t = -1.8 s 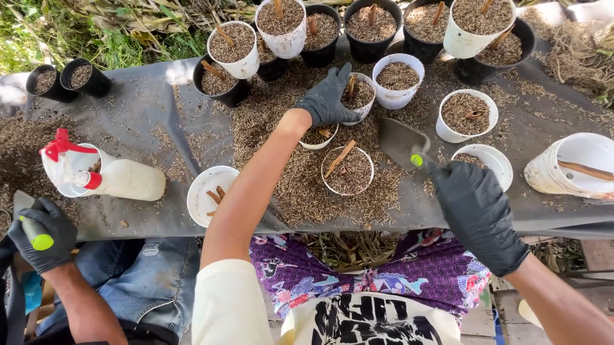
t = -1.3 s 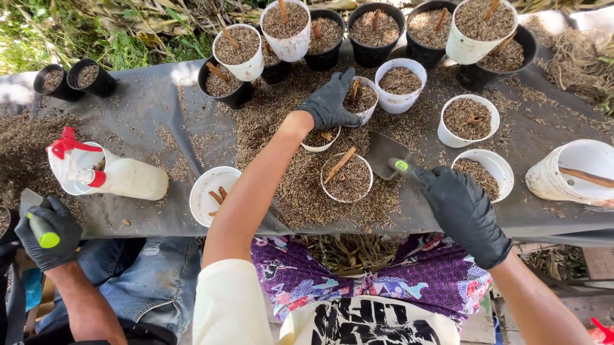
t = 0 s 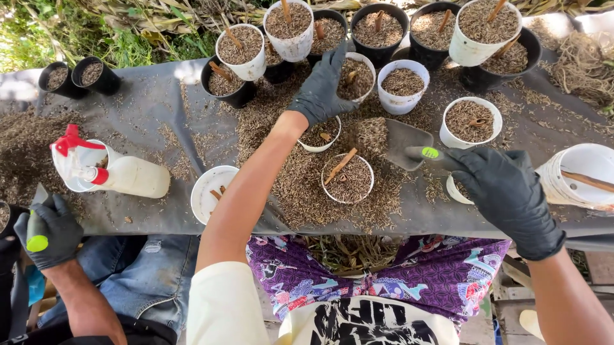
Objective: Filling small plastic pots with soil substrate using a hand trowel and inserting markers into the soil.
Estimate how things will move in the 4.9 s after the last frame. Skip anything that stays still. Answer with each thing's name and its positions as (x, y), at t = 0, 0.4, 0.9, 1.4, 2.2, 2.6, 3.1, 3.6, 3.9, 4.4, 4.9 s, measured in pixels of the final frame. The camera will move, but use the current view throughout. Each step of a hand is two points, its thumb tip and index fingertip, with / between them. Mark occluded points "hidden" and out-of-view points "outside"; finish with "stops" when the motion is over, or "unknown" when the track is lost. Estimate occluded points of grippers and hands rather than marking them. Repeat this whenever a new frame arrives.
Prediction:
hand trowel with grey and green handle: (428, 152) (458, 125) (451, 96) (422, 178) (425, 212) (443, 215) (391, 221) (381, 216) stops
white plastic pot of soil with marker: (354, 80) (362, 97) (368, 98) (376, 107) (381, 124) (380, 123) (383, 128) (389, 136) (391, 141) (386, 146) (385, 144)
left hand: (359, 108)/(346, 37) (368, 122)/(349, 56) (374, 122)/(352, 51) (379, 134)/(367, 71) (384, 149)/(381, 92) (382, 149)/(381, 90) (385, 156)/(387, 93) (391, 165)/(391, 101) (395, 174)/(393, 106) (384, 182)/(385, 131) (382, 195)/(377, 156)
right hand: (457, 172)/(446, 154) (477, 144)/(485, 125) (473, 90)/(534, 107) (446, 184)/(475, 211) (426, 229)/(435, 239) (457, 229)/(464, 233) (421, 226)/(413, 224) (398, 224)/(388, 207) (392, 185)/(402, 154) (374, 179)/(390, 135) (374, 178)/(385, 135)

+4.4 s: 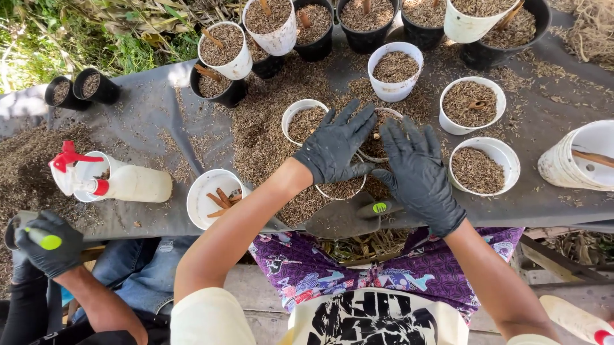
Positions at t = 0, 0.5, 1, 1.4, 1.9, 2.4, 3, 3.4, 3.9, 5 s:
left hand: (378, 174)/(377, 119) (378, 187)/(373, 145) (374, 174)/(375, 138) (377, 179)/(379, 123) (387, 169)/(392, 99) (387, 160)/(383, 96) (371, 161)/(375, 116) (370, 159)/(373, 118) (362, 149)/(358, 139) (368, 153)/(368, 121)
right hand: (365, 173)/(380, 126) (366, 171)/(375, 125) (367, 167)/(374, 118) (374, 176)/(377, 132) (395, 220)/(394, 202) (395, 218)/(394, 195) (365, 171)/(376, 129) (359, 169)/(370, 119) (368, 171)/(378, 141) (362, 160)/(371, 117)

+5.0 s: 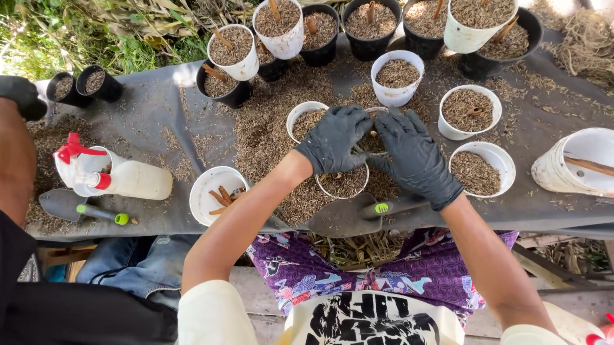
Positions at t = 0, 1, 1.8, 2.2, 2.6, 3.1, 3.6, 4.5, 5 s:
white plastic pot of soil with marker: (374, 133) (371, 131) (366, 136) (315, 58) (301, 7) (300, 10) (297, 11) (317, 48) (317, 48)
pale lavender plastic pot of soil: (397, 78) (397, 78) (397, 78) (397, 78) (397, 78) (397, 78) (397, 78) (390, 95) (377, 126)
left hand: (371, 157)/(372, 127) (376, 152)/(370, 114) (374, 159)/(366, 100) (341, 91)/(295, 24) (273, 103)/(265, 96) (268, 115)/(267, 105) (264, 117)/(268, 111) (327, 167)/(317, 138) (319, 184)/(316, 173)
right hand: (366, 163)/(375, 123) (367, 123)/(377, 116) (384, 154)/(395, 130) (365, 75)/(387, 58) (340, 19)/(350, 8) (347, 26)/outside (348, 27)/outside (391, 126)/(395, 124) (374, 153)/(375, 144)

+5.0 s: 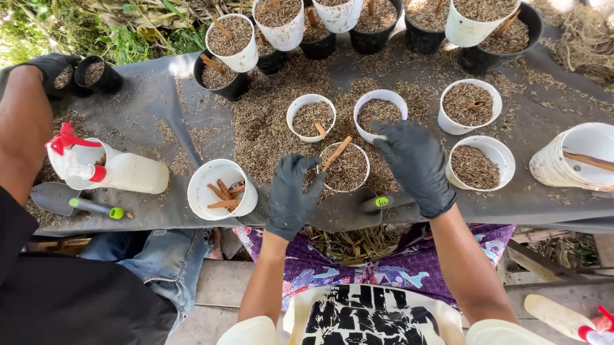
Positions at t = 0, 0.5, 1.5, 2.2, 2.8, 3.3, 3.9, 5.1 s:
hand trowel with grey and green handle: (380, 202) (380, 202) (380, 202) (382, 202) (393, 196) (397, 183) (401, 195) (385, 197)
white plastic pot of soil with marker: (344, 167) (343, 170) (344, 167) (344, 167) (338, 158) (319, 142) (307, 173) (507, 145)
brown stick marker: (337, 153) (332, 154) hidden (379, 111) stops
left hand: (321, 173)/(318, 163) (319, 162)/(315, 163) (361, 119)/(366, 99) (357, 190)/(313, 142) (358, 174)/(313, 131) (339, 159)/(293, 112) (330, 192)/(280, 152) (478, 145)/(495, 108)
right hand: (376, 143)/(377, 134) (338, 150)/(342, 143) (384, 115)/(390, 111) (398, 202)/(411, 183) (437, 195)/(414, 180) (435, 184)/(417, 169) (423, 205)/(426, 186) (412, 220)/(430, 217)

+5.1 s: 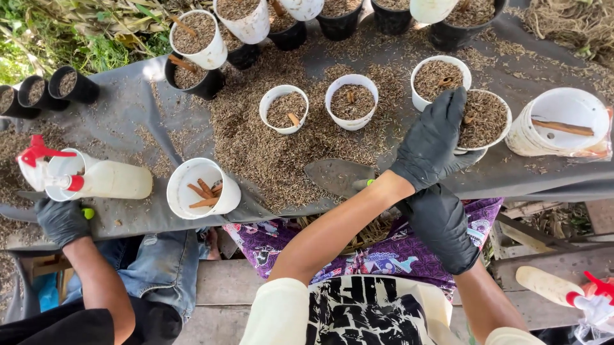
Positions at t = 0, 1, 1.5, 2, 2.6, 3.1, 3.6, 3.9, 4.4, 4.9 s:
hand trowel with grey and green handle: (367, 184) (408, 180) (342, 162) (361, 167) (429, 127) (383, 77) (467, 131) (451, 193) (378, 189) (344, 176)
white plastic pot of soil with marker: (480, 121) (436, 126) stops
left hand: (453, 123)/(464, 84) (281, 184)/(253, 163) (294, 162)/(271, 142) (311, 162)/(287, 132) (335, 142)/(310, 109) (375, 125)/(320, 90) (363, 129)/(326, 92) (372, 127)/(331, 90) (286, 175)/(276, 152) (285, 163)/(284, 150)
right hand: (394, 204)/(412, 200) (445, 196)/(442, 173) (369, 175)/(373, 146) (385, 187)/(392, 170) (468, 148)/(476, 117) (415, 56)/(438, 61) (516, 157)/(523, 118) (503, 229)/(489, 212) (413, 202)/(404, 181) (370, 195)/(378, 184)

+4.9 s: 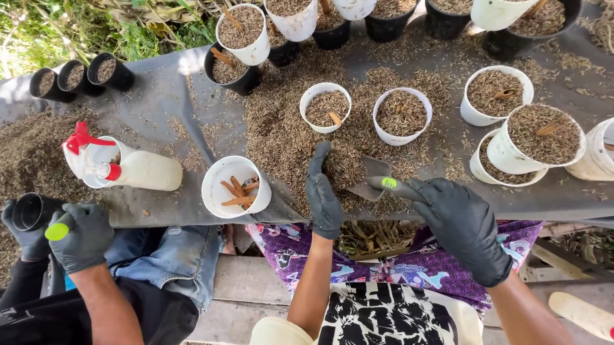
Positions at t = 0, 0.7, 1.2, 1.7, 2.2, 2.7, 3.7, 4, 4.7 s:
hand trowel with grey and green handle: (387, 182) (482, 169) (483, 126) (486, 101) (487, 114) (481, 131) (483, 124) (493, 129) (496, 184)
pale lavender plastic pot of soil: (402, 115) (402, 115) (400, 117) (403, 116) (397, 123) (396, 125) (400, 133) stops
left hand: (329, 165)/(326, 151) (360, 167)/(350, 138) (413, 144)/(377, 99) (420, 143)/(383, 90) (419, 144)/(373, 100) (415, 145)/(374, 101) (412, 155)/(386, 115) (409, 155)/(385, 115) (396, 123)/(391, 116)
right hand: (411, 205)/(420, 194) (526, 210)/(521, 182) (530, 145)/(530, 110) (548, 113)/(564, 89) (541, 117)/(561, 100) (555, 152)/(524, 110) (526, 117)/(565, 137) (560, 140)/(550, 124) (554, 197)/(560, 185)

